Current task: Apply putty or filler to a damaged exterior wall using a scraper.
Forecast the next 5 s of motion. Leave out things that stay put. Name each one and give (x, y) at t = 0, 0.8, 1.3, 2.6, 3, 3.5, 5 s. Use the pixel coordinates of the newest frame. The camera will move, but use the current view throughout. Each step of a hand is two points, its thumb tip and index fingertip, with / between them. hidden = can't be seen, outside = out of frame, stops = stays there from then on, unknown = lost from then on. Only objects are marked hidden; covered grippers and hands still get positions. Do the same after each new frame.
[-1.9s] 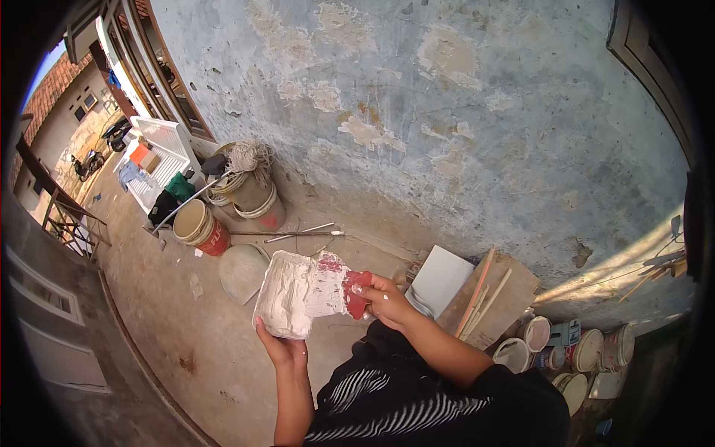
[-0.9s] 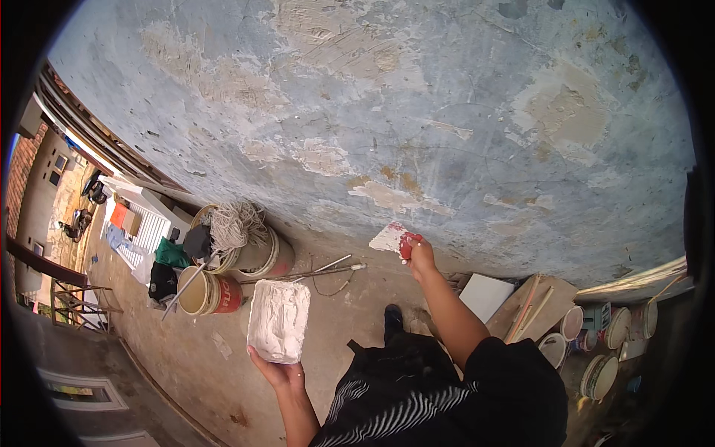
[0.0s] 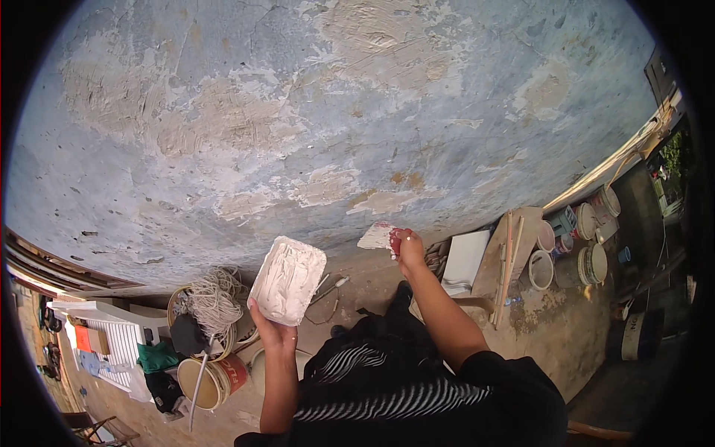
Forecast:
white tray of putty: (287, 280) (295, 302) (300, 315) hidden hidden (291, 336) (304, 340)
red putty scraper: (382, 238) (384, 254) (385, 265) (391, 276) (377, 272) (387, 274) (404, 271)
right hand: (398, 233)/(395, 232) (399, 250)/(396, 250) (400, 260)/(398, 260) (405, 269)/(402, 269) (391, 272)/(386, 275) (400, 269)/(402, 267) (411, 270)/(416, 263)

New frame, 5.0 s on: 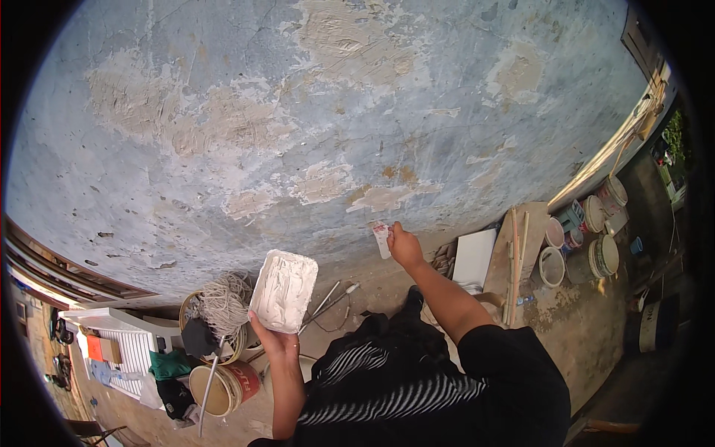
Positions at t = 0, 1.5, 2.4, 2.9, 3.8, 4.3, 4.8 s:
white tray of putty: (284, 291) hidden hidden (294, 306) (275, 301) (270, 309) (267, 307)
red putty scraper: (383, 237) (385, 248) (392, 243) (385, 246) (382, 232) (403, 233) (388, 234)
right hand: (390, 236)/(394, 229) (398, 243)/(395, 243) (398, 237)/(403, 234) (398, 241)/(396, 243) (387, 249)/(387, 241) (400, 248)/(404, 239) (395, 246)/(397, 237)

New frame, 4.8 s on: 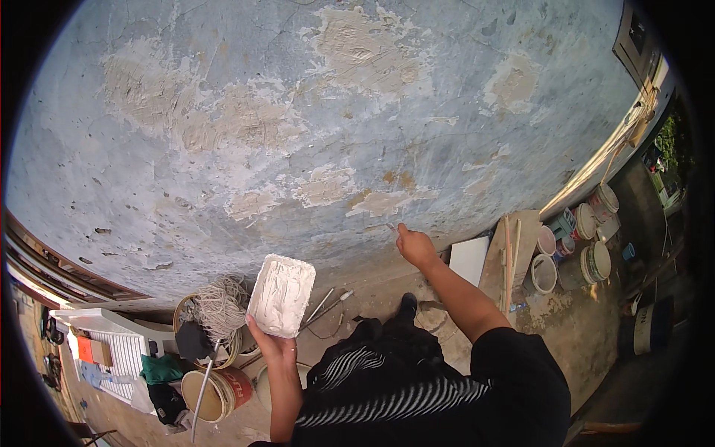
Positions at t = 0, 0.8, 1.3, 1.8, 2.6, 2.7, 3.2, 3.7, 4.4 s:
white tray of putty: (281, 295) (294, 308) (303, 306) (312, 304) (301, 312) (295, 315) (295, 302) (300, 290) (278, 312)
red putty scraper: (394, 228) (397, 237) (406, 241) (411, 243) (395, 252) (390, 251) (390, 248) (385, 243) (367, 256)
left hand: (247, 313)/(263, 294) (258, 326)/(274, 305) unknown
right hand: (400, 239)/(403, 231) (403, 247)/(404, 240) (409, 241)/(413, 234) (415, 240)/(418, 234) (404, 243)/(404, 245) (401, 242)/(400, 246) (401, 243)/(404, 243) (392, 236)/(396, 236) (383, 246)/(382, 249)

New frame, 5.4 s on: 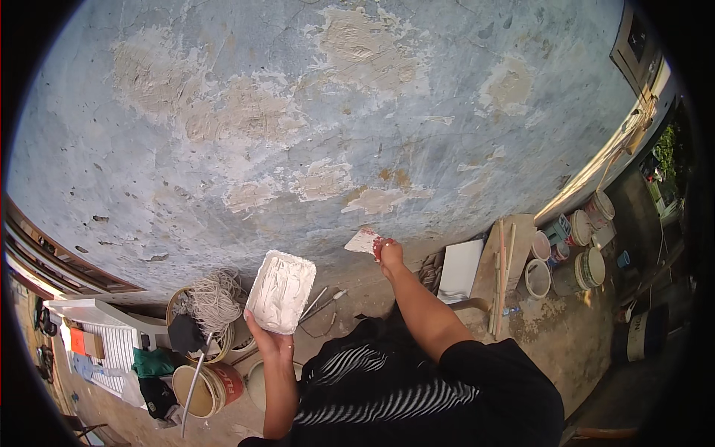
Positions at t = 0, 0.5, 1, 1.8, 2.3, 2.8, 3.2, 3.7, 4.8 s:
white tray of putty: (280, 292) (276, 298) (272, 304) (275, 300) (277, 298) (272, 291) (274, 289) hidden (240, 283)
red putty scraper: (365, 242) (374, 239) (372, 248) (380, 255) (379, 247) (367, 245) (366, 244) (368, 246) (332, 242)
right hand: (380, 238)/(378, 240) (388, 239)/(384, 241) (387, 243)/(387, 247) (390, 247)/(390, 248) (389, 241)/(384, 243) (382, 237)/(378, 240) (381, 237)/(379, 241) (377, 243)/(375, 244) (338, 234)/(338, 234)

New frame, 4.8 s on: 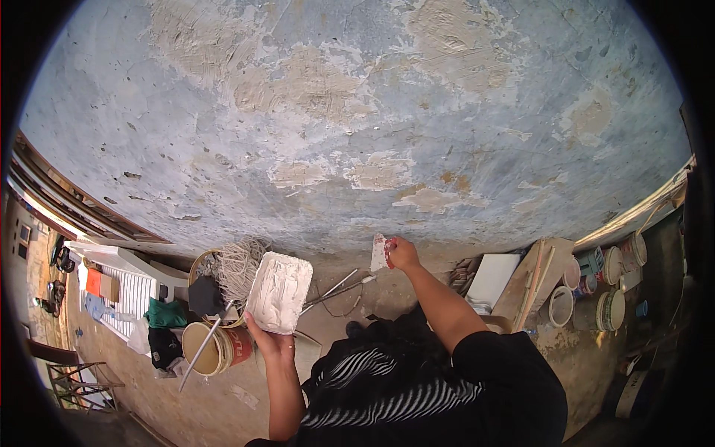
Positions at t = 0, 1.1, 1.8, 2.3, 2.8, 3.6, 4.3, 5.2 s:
white tray of putty: (278, 293) (241, 279) (285, 321) (274, 335) hidden hidden (378, 262) (398, 269)
red putty scraper: (382, 251) (304, 233) (305, 303) (293, 341) (279, 357) (304, 344) (455, 239) (467, 218)
left hand: (245, 310)/(259, 292) (211, 294)/(226, 281) (250, 324)/(271, 310) (242, 342)/(266, 325) unknown
right hand: (390, 245)/(390, 244) (310, 225)/(310, 225) (326, 315)/(324, 303) (304, 352)/(302, 343) (297, 366)/(298, 359) (319, 346)/(314, 343) (468, 245)/(462, 243) (479, 218)/(476, 218)

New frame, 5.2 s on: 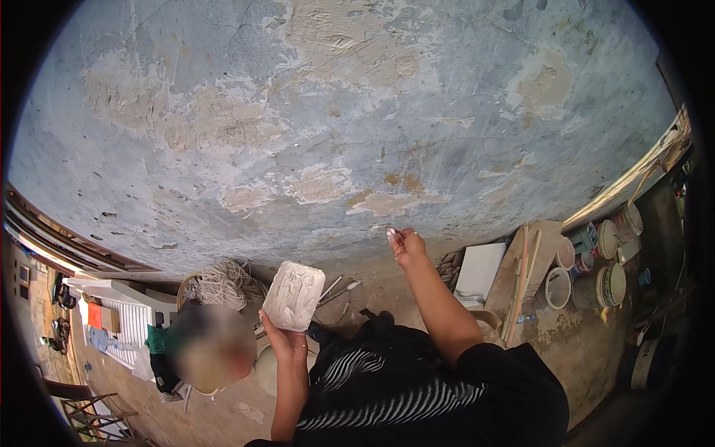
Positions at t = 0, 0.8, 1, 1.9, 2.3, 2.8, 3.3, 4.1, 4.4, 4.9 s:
white tray of putty: (293, 296) (285, 305) (291, 302) (302, 295) (306, 297) (304, 300) (307, 306) (326, 279) (340, 269) (337, 275)
red putty scraper: (389, 230) (401, 242) (388, 249) (396, 227) (403, 244) (416, 224) (408, 239) (419, 219) (420, 217) (412, 242)
left hand: (260, 310)/(277, 294) (251, 319)/(269, 301) (257, 316)/(274, 299) (265, 310)/(283, 292) (269, 312)/(287, 293) (268, 315)/(286, 296) (271, 319)/(289, 300) (292, 290)/(307, 276) (310, 279)/(321, 269) (305, 285)/(317, 273)
right hand: (403, 228)/(399, 228) (414, 250)/(408, 247) (401, 252)/(394, 250) (413, 232)/(408, 230) (416, 244)/(410, 242) (432, 227)/(428, 227) (420, 241)/(415, 239) (420, 221)/(419, 220) (420, 218)/(418, 219) (419, 250)/(416, 248)

